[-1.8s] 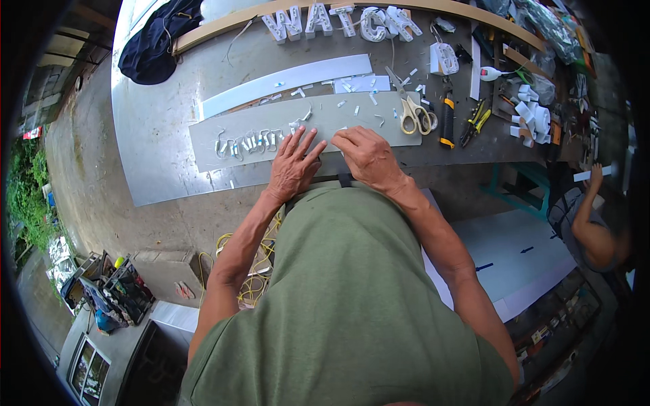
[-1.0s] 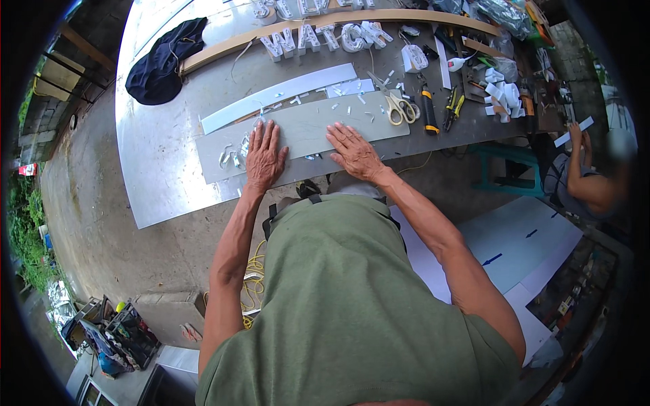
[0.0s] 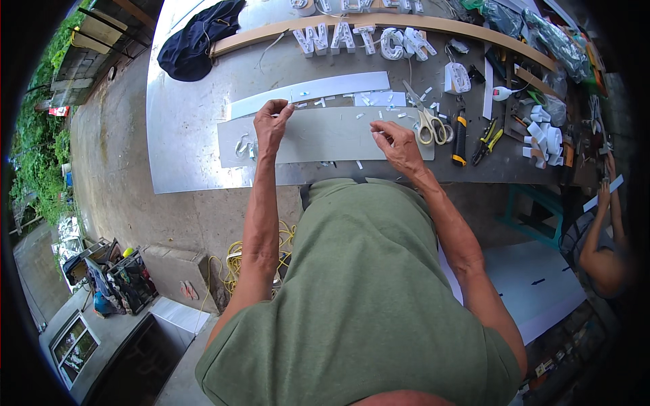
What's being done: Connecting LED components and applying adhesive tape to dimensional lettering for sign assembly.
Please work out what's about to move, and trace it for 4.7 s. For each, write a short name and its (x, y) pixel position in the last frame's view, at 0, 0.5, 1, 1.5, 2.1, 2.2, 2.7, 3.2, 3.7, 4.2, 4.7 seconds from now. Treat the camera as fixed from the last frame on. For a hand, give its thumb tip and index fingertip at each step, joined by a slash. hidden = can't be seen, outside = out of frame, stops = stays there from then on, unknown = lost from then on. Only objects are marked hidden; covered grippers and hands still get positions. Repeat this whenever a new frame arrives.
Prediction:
string of white LED modules: (251, 146) (272, 143) (282, 140) (285, 139) (284, 141) (283, 141) (285, 140) stops
left hand: (291, 108)/(283, 104) (324, 120)/(330, 113) (370, 140)/(370, 135) (366, 135)/(369, 137) (371, 137)/(372, 137) (371, 137)/(372, 137) (364, 133)/(368, 136) (371, 135)/(371, 135) (364, 138)/(365, 138) (355, 133)/(358, 136) (366, 137)/(366, 137)
right hand: (376, 138)/(373, 126) (354, 118)/(347, 111) (377, 137)/(378, 136) (375, 135)/(372, 133) (378, 137)/(376, 133) (378, 138)/(376, 134) (374, 134)/(372, 132) (376, 134)/(374, 133) (375, 139)/(374, 138) (376, 146)/(374, 146) (378, 139)/(374, 129)

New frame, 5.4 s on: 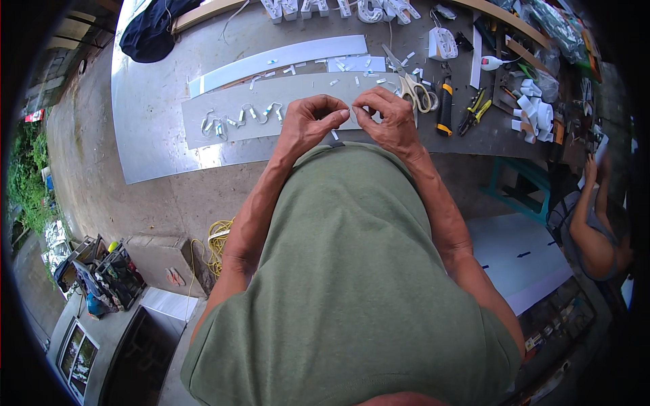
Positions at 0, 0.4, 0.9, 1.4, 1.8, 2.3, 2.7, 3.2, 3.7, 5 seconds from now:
string of white LED modules: (255, 114) (255, 114) (255, 113) (255, 113) (256, 112) (256, 113) (256, 114) (255, 110) (243, 116) (242, 117)
left hand: (346, 113)/(345, 110) (344, 114)/(341, 111) (346, 113)/(344, 112) (342, 106)/(342, 109) (337, 92)/(339, 92) (343, 97)/(345, 96) (346, 103)/(345, 106) (331, 92)/(332, 94) (317, 89)/(316, 88) (318, 97)/(315, 96)
right hand: (358, 111)/(356, 106) (356, 112)/(355, 106) (357, 113)/(357, 109) (401, 83)/(406, 84) (354, 108)/(356, 97) (356, 104)/(354, 98) (355, 106)/(356, 104) (426, 84)/(428, 85) (463, 34)/(461, 28) outside

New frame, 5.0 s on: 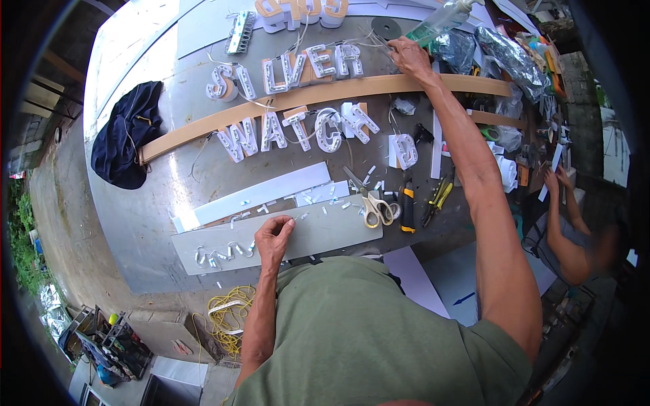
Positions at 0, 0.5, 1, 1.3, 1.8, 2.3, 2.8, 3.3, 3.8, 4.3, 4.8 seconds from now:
string of white LED modules: (230, 251) (229, 252) (230, 251) (229, 251) (231, 250) (230, 252) (231, 251) (231, 255) (232, 257) (244, 285) (244, 285)
short white wire: (376, 42) (376, 42) (388, 40) (391, 34) (432, 46) (438, 160) (432, 198) (451, 218) (429, 300) (357, 319) (327, 330)
long white wire: (370, 40) (370, 40) (383, 37) (386, 30) (435, 35) (433, 131) (426, 164) (424, 175) stops
left hand: (292, 222)/(289, 219) (291, 223)/(288, 221) (290, 224)/(288, 222) (291, 224)/(288, 222) (291, 223)/(288, 221) (288, 220)/(286, 218) (288, 217)/(285, 214) (287, 217)/(283, 214) (286, 219)/(284, 215) (313, 255)/(307, 237) (315, 253)/(314, 246)
right hand: (391, 52)/(389, 47) (372, 50)/(375, 48) (383, 58)/(395, 50) (398, 51)/(401, 50) (428, 47)/(430, 46) (433, 147)/(435, 148) (427, 177)/(429, 176) (448, 182)/(445, 180) (422, 212)/(415, 210) (347, 229)/(341, 230) (335, 248)/(333, 234)

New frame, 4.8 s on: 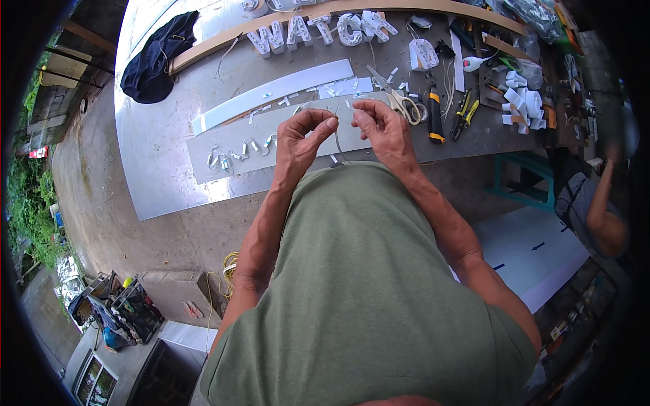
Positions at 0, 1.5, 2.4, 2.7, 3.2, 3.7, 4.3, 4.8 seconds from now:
short white wire: (337, 137) (321, 140) (292, 153) (290, 155) (279, 144) (301, 133) (304, 158) (306, 159)
left hand: (333, 123)/(333, 119) (311, 129)/(317, 134) (295, 139)/(300, 140) (290, 137)/(297, 139) (279, 126)/(285, 126) (303, 114)/(310, 120) (314, 126)/(319, 127) (317, 131)/(320, 133)
right hand: (356, 112)/(354, 107) (331, 149)/(337, 145) (348, 102)/(346, 100) (336, 99)/(330, 93) (320, 101)/(320, 98) (328, 107)/(330, 110) (339, 117)/(341, 113) (346, 116)/(342, 122)

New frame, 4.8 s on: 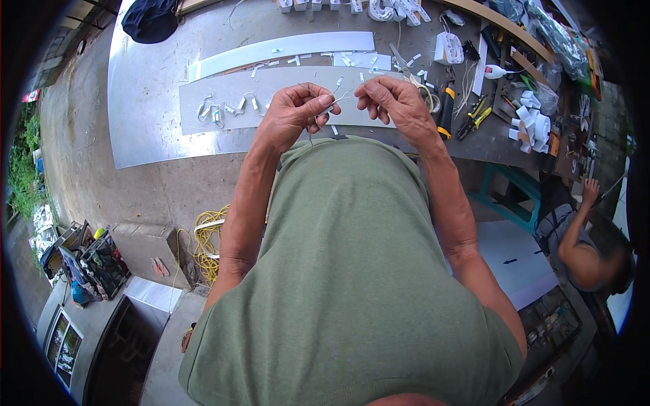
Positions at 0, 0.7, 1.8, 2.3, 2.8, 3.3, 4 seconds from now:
string of white LED modules: (255, 104) (251, 105) (252, 109) (263, 114) (264, 112) stops
short white wire: (310, 124) (342, 120) (346, 115) (351, 121) (350, 117) stops
left hand: (328, 97)/(331, 99) (336, 106)/(340, 108) (349, 118)/(349, 111) (353, 123)/(354, 117) (360, 127)/(355, 119) (354, 133)/(349, 124) (356, 121)/(354, 111)
right hand: (365, 88)/(358, 94) (355, 114)/(354, 108) (365, 122)/(362, 113) (369, 123)/(364, 116) (367, 121)/(369, 118) (363, 122)/(367, 117) (367, 115)/(369, 112)

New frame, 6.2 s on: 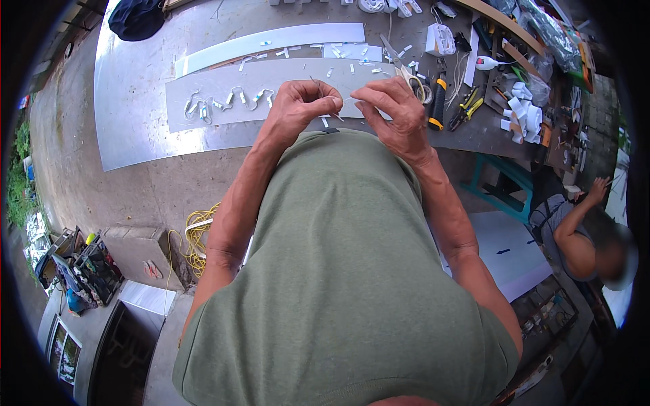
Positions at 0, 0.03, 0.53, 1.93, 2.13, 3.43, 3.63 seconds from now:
right hand: (358, 104)/(358, 93) (359, 105)/(357, 95) (358, 115)/(356, 105) (357, 111)/(356, 99) (358, 109)/(358, 101) (353, 112)/(357, 107) (357, 110)/(358, 97)

